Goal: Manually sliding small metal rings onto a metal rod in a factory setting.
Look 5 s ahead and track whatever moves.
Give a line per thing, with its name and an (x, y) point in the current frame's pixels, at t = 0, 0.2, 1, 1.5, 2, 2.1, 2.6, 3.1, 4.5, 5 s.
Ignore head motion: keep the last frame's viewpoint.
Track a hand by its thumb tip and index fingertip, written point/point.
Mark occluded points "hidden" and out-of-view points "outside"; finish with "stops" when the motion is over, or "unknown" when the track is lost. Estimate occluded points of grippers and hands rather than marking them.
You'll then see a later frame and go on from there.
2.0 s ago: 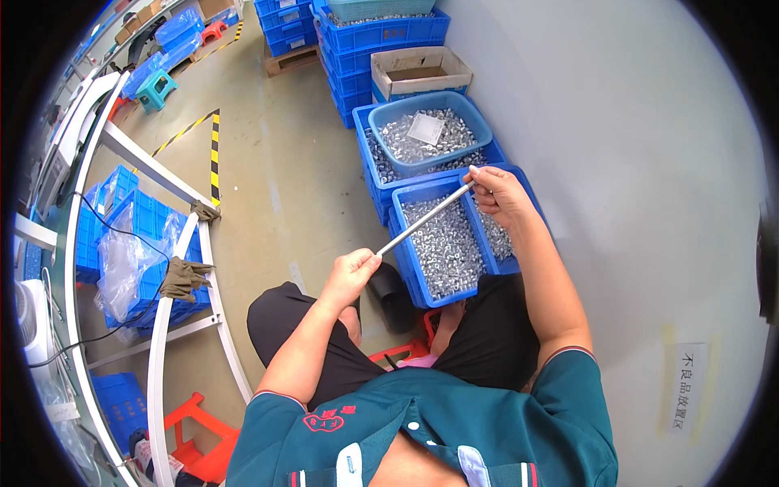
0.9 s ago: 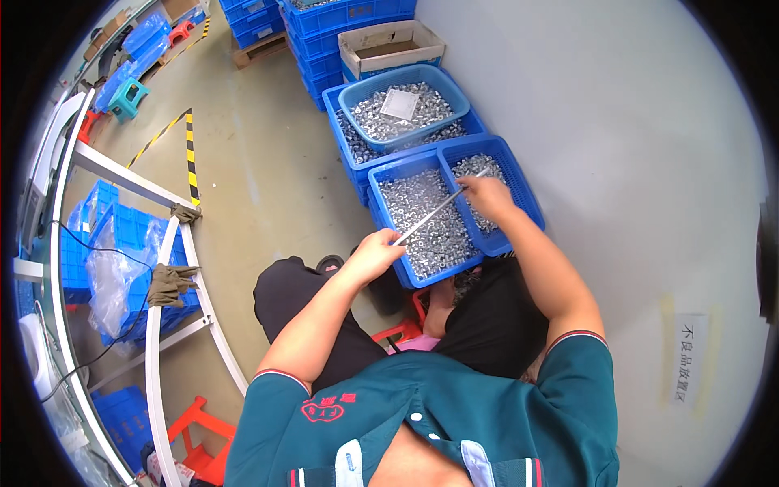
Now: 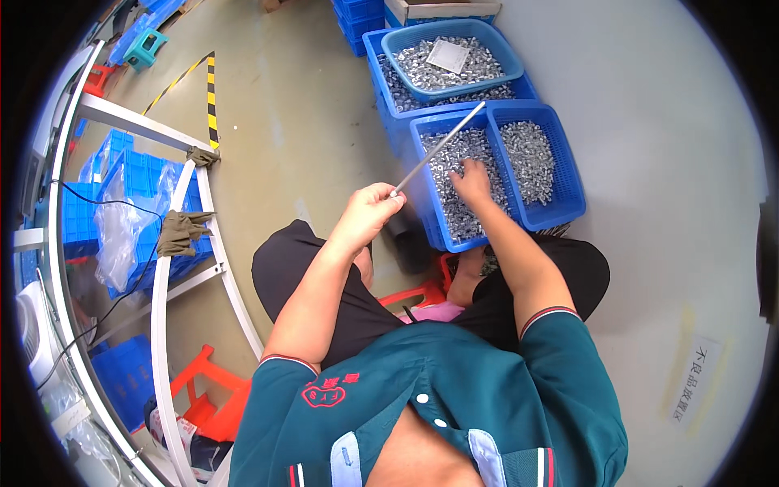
thin metal rod: (438, 149) (442, 148) (448, 148) (447, 149) (451, 152) (452, 152) (464, 157) (456, 137) (455, 136) (462, 144)
handful of small metal rings: hidden (458, 176) (472, 178) (476, 168) (505, 143) (516, 137) (537, 133) (526, 129) (530, 125) (538, 122)
right hand: (453, 173)/(464, 163) (441, 185)/(448, 170) (473, 160)/(465, 164) (471, 147)/(465, 150) (501, 121)/(491, 124) (511, 114)/(501, 118) (530, 107)/(515, 110) (519, 97)/(497, 102) (526, 97)/(509, 101) (534, 92)/(522, 99)

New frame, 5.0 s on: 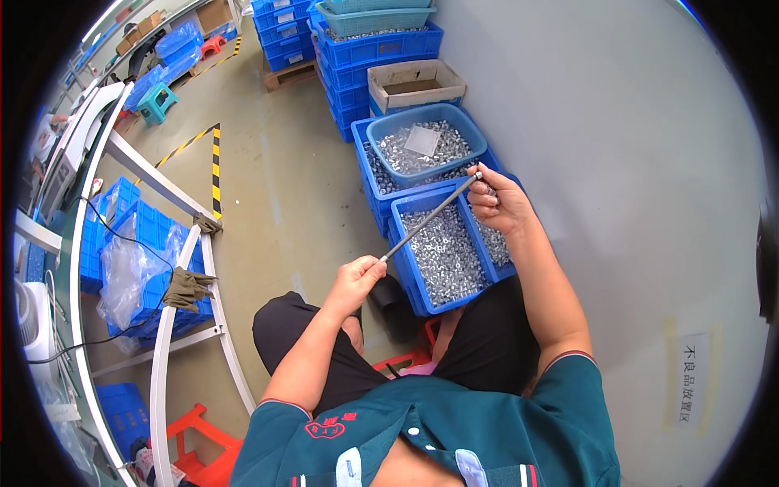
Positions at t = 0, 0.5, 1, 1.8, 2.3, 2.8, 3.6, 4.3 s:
handful of small metal rings: (488, 190) (484, 195) (489, 194) (491, 191) (492, 197) (454, 238) (484, 203) (478, 207)
right hand: (483, 165)/(473, 173) (472, 171)/(455, 178) (482, 174)/(474, 176) (485, 168)/(475, 170) (478, 174)/(469, 179) (432, 223)/(423, 227) (477, 174)/(473, 187) (462, 184)/(455, 192)

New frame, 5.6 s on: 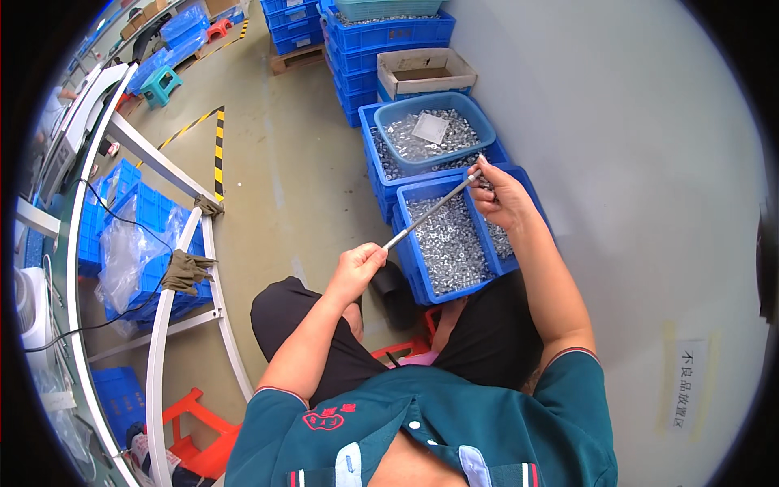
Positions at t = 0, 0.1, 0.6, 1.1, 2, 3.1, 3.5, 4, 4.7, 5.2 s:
handful of small metal rings: (486, 185) (482, 185) (494, 186) (497, 189) (469, 205) (496, 199) (473, 212) (498, 191) (491, 189) (488, 188)
right hand: (481, 159)/(473, 170) (478, 160)/(467, 171) (488, 164)/(477, 169) (491, 161)/(478, 165) (463, 187)/(458, 193) (475, 183)/(475, 182) (457, 204)/(448, 200) (496, 155)/(484, 171) (480, 161)/(474, 173) (483, 159)/(465, 172)

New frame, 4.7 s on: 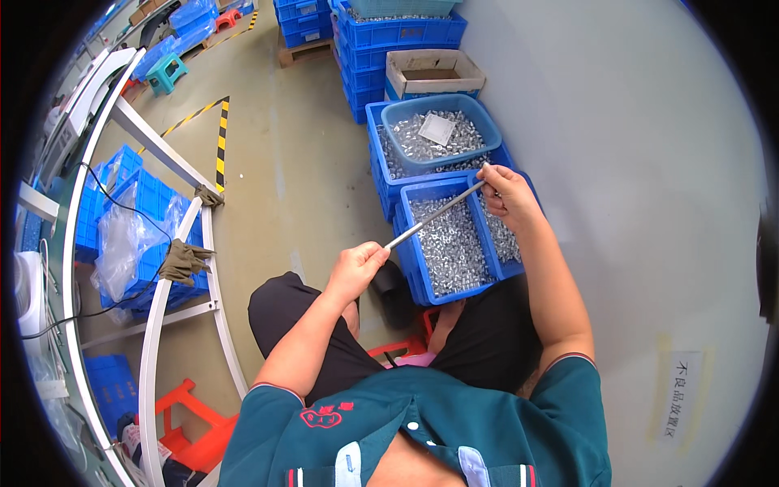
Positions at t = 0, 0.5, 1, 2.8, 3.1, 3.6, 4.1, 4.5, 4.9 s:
thin metal rod: (435, 215) (432, 212) (439, 212) (431, 216) (432, 199) (435, 205) (432, 209) (441, 213) (429, 212)
handful of small metal rings: (497, 194) (494, 192) (499, 193) (492, 196) (472, 222) (487, 204) (493, 193) (499, 187) (490, 199)
right hand: (487, 165)/(481, 176) (491, 163)/(472, 175) (494, 161)/(472, 172) (478, 172)/(475, 180) (454, 212)/(445, 207) (479, 183)/(474, 193) (487, 174)/(479, 180) (501, 160)/(489, 168) (480, 172)/(469, 176)

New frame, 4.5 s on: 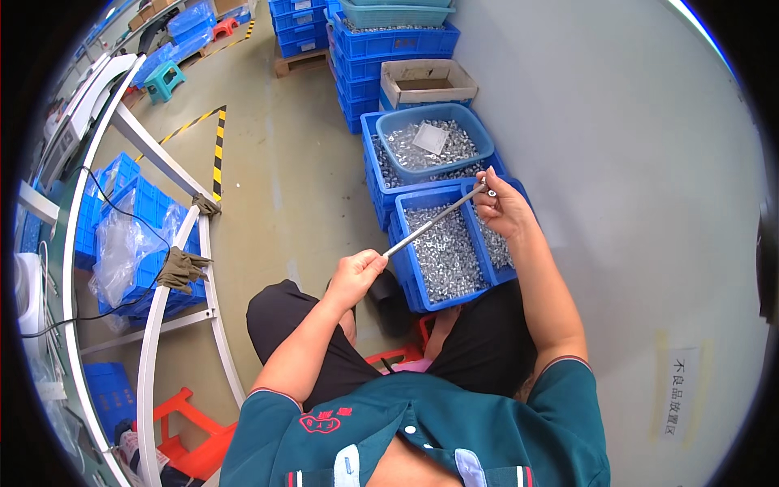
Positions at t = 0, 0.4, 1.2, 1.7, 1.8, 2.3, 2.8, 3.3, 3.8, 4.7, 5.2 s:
thin metal rod: (435, 220) (423, 220) (428, 217) (426, 210) (426, 209) (425, 212) (430, 222) (424, 209) (431, 216) (435, 153) (398, 174)
handful of small metal rings: (491, 194) (482, 205) (482, 194) (468, 208) (462, 216) (475, 202) (490, 197) (475, 203) (492, 193) hidden hidden
left hand: (384, 259)/(381, 269) (380, 257)/(377, 266) (381, 258)/(378, 269) (381, 254)/(378, 267) (381, 253)/(378, 267) (379, 254)/(376, 267) (382, 259)/(378, 269) (379, 253)/(376, 265) (382, 257)/(378, 267) (400, 207)/(399, 223) (364, 226)/(363, 242)
right hand: (492, 168)/(481, 175) (471, 179)/(461, 183) (479, 170)/(463, 168) (457, 191)/(451, 200) (456, 195)/(453, 206) (470, 188)/(462, 189) (485, 173)/(474, 182) (472, 184)/(456, 186) (490, 170)/(480, 173) (441, 195)/(431, 200) (422, 173)/(419, 181)

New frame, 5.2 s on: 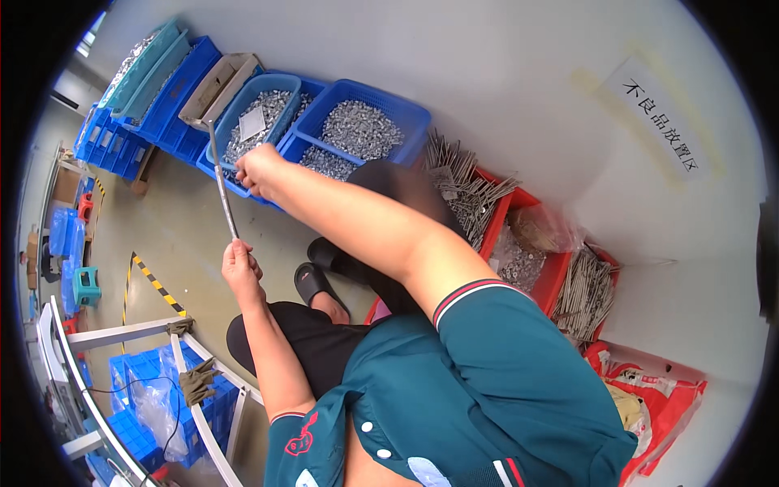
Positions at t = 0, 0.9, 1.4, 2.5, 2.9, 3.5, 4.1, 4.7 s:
thin metal rod: (222, 183) (299, 164) (300, 170) (276, 163) (277, 165) (276, 171) (265, 169) (275, 176)
handful of small metal rings: hidden (325, 108) (314, 109) (302, 108) (286, 101) (284, 107) (285, 124) (288, 109)
left hand: (235, 238)/(247, 248) (284, 227)/(290, 238) (285, 235)/(291, 242) (271, 229)/(280, 236) (271, 233)/(278, 240) (268, 235)/(275, 243) (265, 233)/(274, 242) (268, 239)/(277, 248)
right hand: (241, 161)/(241, 169) (306, 92)/(301, 100) (305, 95)/(301, 102) (292, 90)/(290, 107) (274, 79)/(268, 104) (264, 95)/(268, 115) (280, 109)/(266, 106) (279, 101)/(273, 98)

